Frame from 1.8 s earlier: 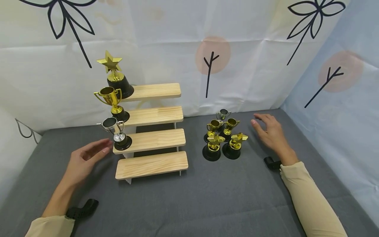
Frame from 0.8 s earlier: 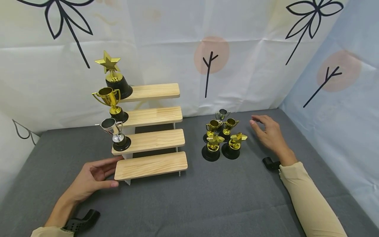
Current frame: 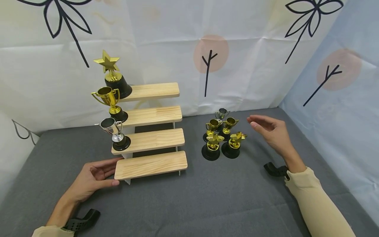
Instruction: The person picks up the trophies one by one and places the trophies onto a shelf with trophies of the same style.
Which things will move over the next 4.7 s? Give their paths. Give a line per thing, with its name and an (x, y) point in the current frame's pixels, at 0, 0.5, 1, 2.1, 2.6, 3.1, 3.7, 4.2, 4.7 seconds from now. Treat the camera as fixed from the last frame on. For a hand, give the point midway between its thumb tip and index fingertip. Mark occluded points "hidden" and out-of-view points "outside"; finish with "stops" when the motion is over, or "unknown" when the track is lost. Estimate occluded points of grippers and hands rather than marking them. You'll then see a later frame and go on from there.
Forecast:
gold star trophy with black base: (233, 144) (233, 144) (234, 144) (239, 138) (245, 131) (244, 120) (230, 110) (217, 101) (205, 93)
right hand: (251, 121) (241, 135) (235, 140) (242, 134) (248, 126) (247, 113) (232, 102) (217, 92) (204, 84)

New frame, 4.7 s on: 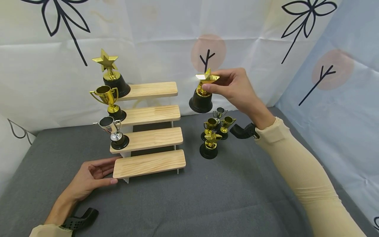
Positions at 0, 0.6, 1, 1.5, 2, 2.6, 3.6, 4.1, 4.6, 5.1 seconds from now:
gold star trophy with black base: (203, 92) (190, 86) (182, 83) (173, 79) (165, 79) (157, 76) (148, 75) (143, 74) (141, 73) (140, 73)
right hand: (203, 83) (189, 76) (178, 73) (168, 69) (159, 68) (150, 65) (140, 64) (135, 64) (132, 64) (131, 64)

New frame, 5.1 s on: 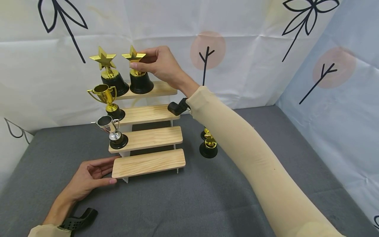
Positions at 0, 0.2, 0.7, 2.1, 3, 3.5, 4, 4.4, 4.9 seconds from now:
right hand: (129, 62) (130, 62) (145, 62) (182, 81) (200, 103) (208, 114) (212, 123) (217, 130) (216, 134)

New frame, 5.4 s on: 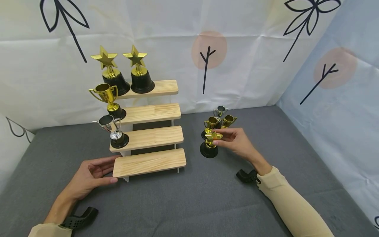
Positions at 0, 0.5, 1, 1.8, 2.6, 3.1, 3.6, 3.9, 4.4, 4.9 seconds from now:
gold star trophy with black base: (210, 144) (210, 144) (210, 143) (210, 143) (212, 141) (213, 139) (213, 134) (212, 130) (210, 123) (206, 115)
right hand: (213, 138) (212, 140) (211, 141) (210, 141) (213, 137) (214, 135) (215, 130) (212, 126) (210, 119) (205, 110)

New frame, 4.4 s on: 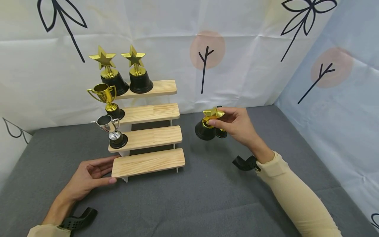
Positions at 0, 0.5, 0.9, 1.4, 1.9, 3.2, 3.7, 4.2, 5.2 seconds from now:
gold star trophy with black base: (208, 123) (205, 115) (202, 108) (199, 99) (191, 89) (172, 72) (168, 71) (165, 71) (164, 70)
right hand: (208, 119) (204, 109) (202, 102) (197, 91) (189, 81) (168, 63) (162, 63) (159, 64) (157, 61)

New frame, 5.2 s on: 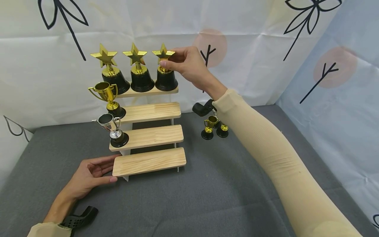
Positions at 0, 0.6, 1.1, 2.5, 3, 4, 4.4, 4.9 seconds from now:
right hand: (159, 60) (159, 60) (158, 59) (178, 62) (186, 73) (204, 101) (208, 111) (211, 121)

